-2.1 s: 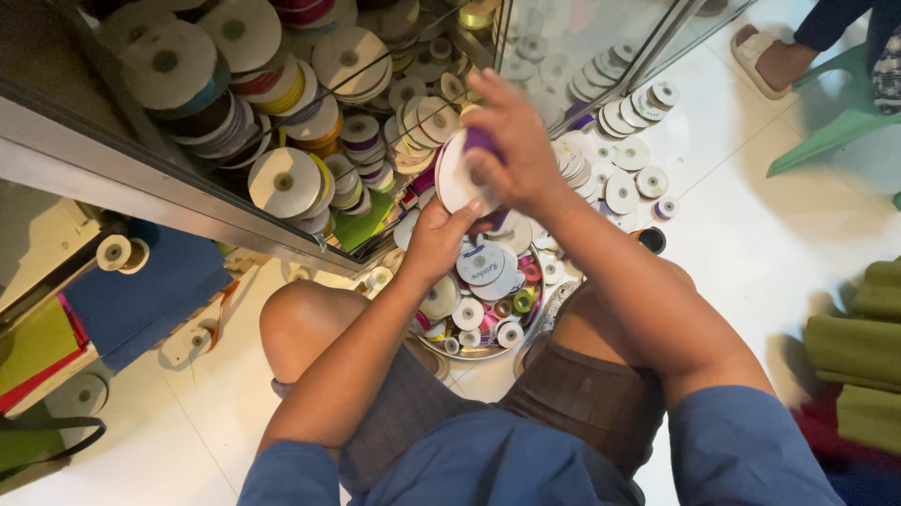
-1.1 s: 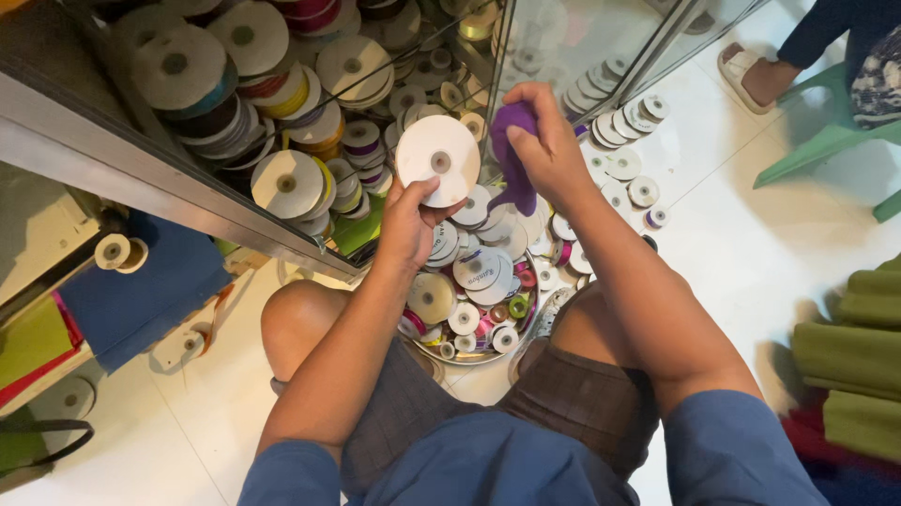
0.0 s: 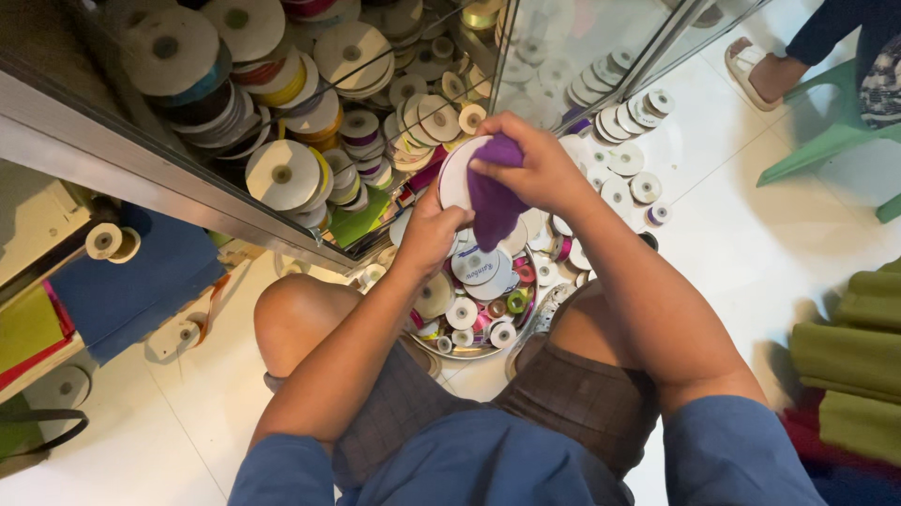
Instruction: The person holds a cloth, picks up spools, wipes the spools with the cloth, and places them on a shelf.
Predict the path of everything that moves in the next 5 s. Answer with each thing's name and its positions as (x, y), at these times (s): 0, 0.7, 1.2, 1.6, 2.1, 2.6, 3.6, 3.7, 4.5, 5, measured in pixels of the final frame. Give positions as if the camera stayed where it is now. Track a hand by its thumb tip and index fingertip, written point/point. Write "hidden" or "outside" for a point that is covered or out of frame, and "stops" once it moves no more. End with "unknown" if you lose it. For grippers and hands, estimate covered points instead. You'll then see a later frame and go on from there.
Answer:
purple cloth: (496, 186) (501, 189) (504, 187) (510, 189) (511, 182) (512, 185) (506, 177) (504, 194) (462, 211) (462, 199)
plain white ribbon spool: (470, 180) (473, 190) (477, 197) (476, 197) (474, 191) (424, 150) (468, 175) (472, 187) (450, 182) (447, 206)
left hand: (471, 228)/(473, 184) (473, 234)/(478, 196) (474, 228)/(478, 196) (477, 224)/(480, 192) (461, 186)/(470, 175) (413, 163)/(416, 152) (471, 194)/(469, 184) (478, 204)/(475, 193) (412, 166)/(468, 165) (414, 171)/(475, 165)
right hand: (476, 179)/(478, 145) (481, 182)/(484, 157) (478, 174)/(486, 161) (480, 161)/(490, 156) (484, 190)/(479, 154) (496, 157)/(505, 134) (475, 165)/(493, 140) (476, 170)/(491, 143) (447, 200)/(451, 184) (439, 173)/(447, 153)

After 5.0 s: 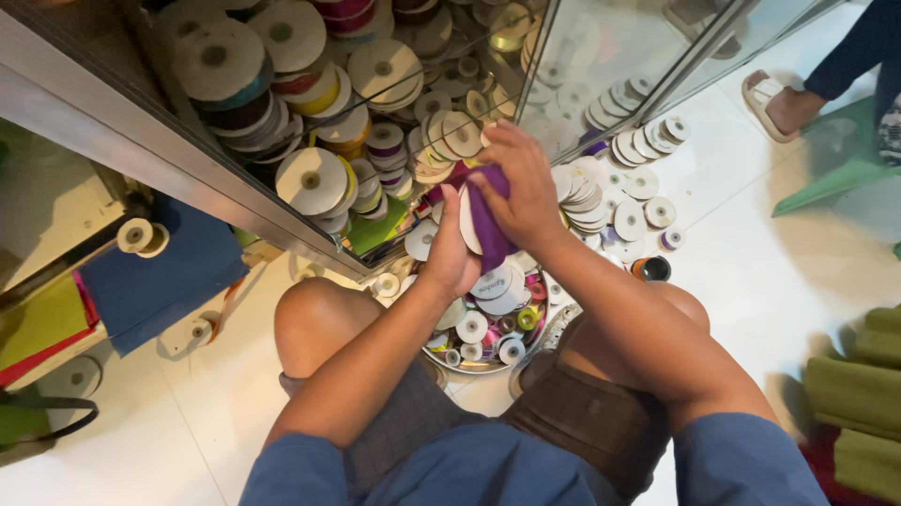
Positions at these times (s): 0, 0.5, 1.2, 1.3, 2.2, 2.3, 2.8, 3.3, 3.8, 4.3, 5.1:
purple cloth: (489, 214) (484, 225) (424, 124) (415, 123) (603, 223) (624, 229) (597, 209) (576, 164) (462, 153) (474, 148) (521, 183)
plain white ribbon spool: (472, 219) (466, 180) (394, 68) (384, 70) stops
white Rainbow-label ribbon spool: (491, 280) (491, 280) (491, 280) (491, 280) (491, 280) (491, 280) (497, 275) (502, 196) (464, 182) (480, 186) (484, 164)
left hand: (444, 184)/(503, 181) (446, 173)/(446, 168) (434, 214)/(441, 203) (438, 213)/(442, 202) (510, 256)/(505, 243) (512, 267)/(510, 249) (497, 312)/(516, 258) (483, 200)/(515, 180) (425, 161)/(485, 153) (434, 166)/(489, 155) (458, 168)/(481, 168)
right hand: (468, 187)/(477, 169) (484, 182)/(487, 151) (412, 74)/(414, 53) (398, 76)/(405, 52) (579, 198)/(581, 187) (588, 204)/(589, 191) (603, 200)/(603, 193) (563, 159)/(570, 140) (460, 204)/(454, 166) (465, 206)/(453, 165) (504, 171)/(507, 147)

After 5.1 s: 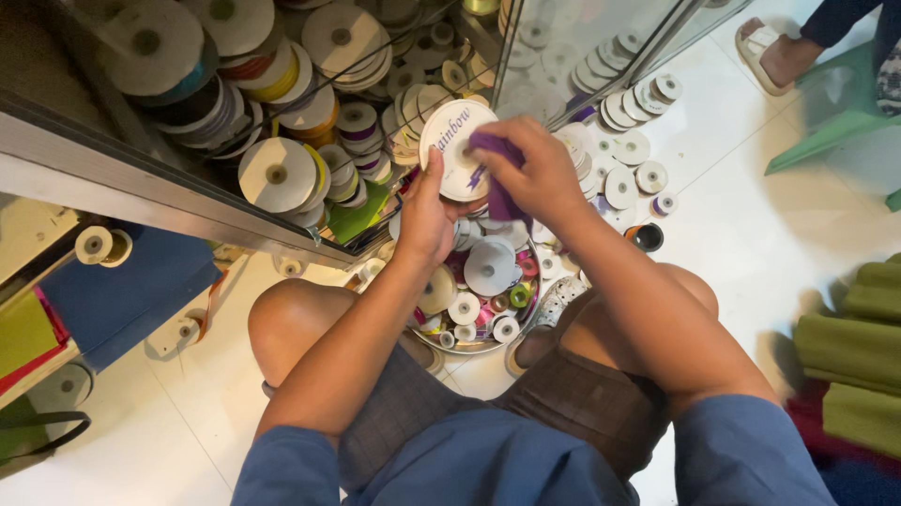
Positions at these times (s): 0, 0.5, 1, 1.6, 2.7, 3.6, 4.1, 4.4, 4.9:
purple cloth: (500, 171) (497, 182) (532, 173) (536, 167) (552, 141) (551, 151) (463, 141) (464, 124) (463, 120)
white Rainbow-label ribbon spool: (460, 149) (457, 156) (491, 143) (509, 122) (530, 100) (463, 145) (443, 155) (438, 153) (436, 163)
left hand: (431, 158)/(457, 155) (418, 160)/(440, 148) (392, 351)/(383, 360) (462, 275)/(450, 275) (484, 203)/(489, 186) (433, 142)/(452, 144) (398, 139)/(462, 124) (396, 140)/(455, 126) (400, 134)/(463, 125)
right hand: (481, 159)/(483, 133) (484, 160)/(477, 124) (522, 137)/(523, 114) (532, 147)/(538, 110) (568, 98)/(566, 90) (552, 120)/(564, 83) (451, 203)/(441, 172) (436, 195)/(423, 171) (433, 197)/(411, 154)

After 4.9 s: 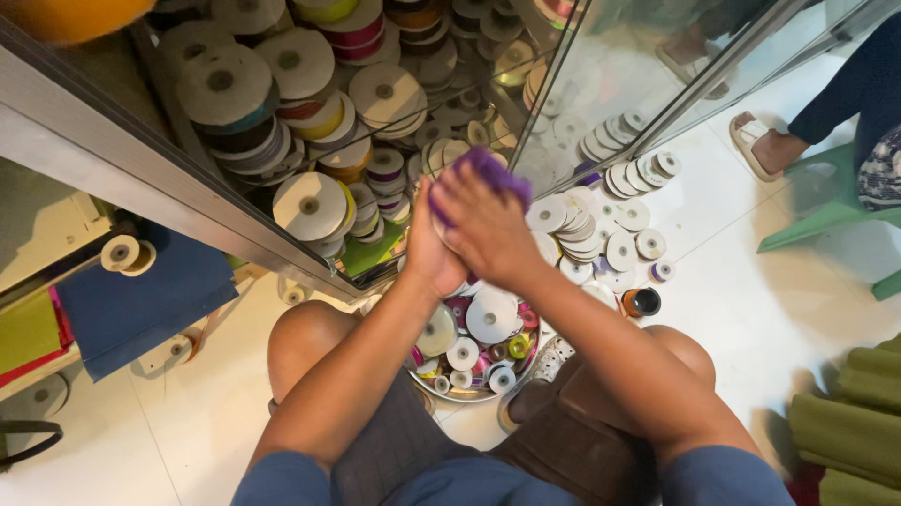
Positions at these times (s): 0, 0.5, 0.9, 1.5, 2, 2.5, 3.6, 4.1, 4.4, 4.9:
purple cloth: (486, 176) (504, 212) (501, 232) (456, 206) (461, 216) (485, 239) (502, 268) (502, 275) (499, 270) (507, 266)
white Rainbow-label ribbon spool: (453, 211) (487, 214) (482, 206) (460, 218) (479, 207) (456, 205) (449, 206) (456, 212) (458, 211) (459, 203)
left hand: (427, 183)/(484, 180) (492, 219)/(502, 206) (479, 198)/(472, 174) (421, 192)/(478, 183) (435, 187)/(491, 184) (399, 185)/(456, 160) (399, 200)/(430, 151) (409, 210)/(443, 160) (410, 210)/(446, 163) (434, 199)/(451, 169)
right hand: (450, 242)/(436, 201) (509, 184)/(514, 136) (532, 189)/(515, 165) (459, 235)/(452, 204) (457, 251)/(453, 224) (467, 257)/(456, 244) (463, 237)/(477, 206) (471, 240)/(481, 217) (470, 237)/(483, 219) (475, 230)/(488, 205)

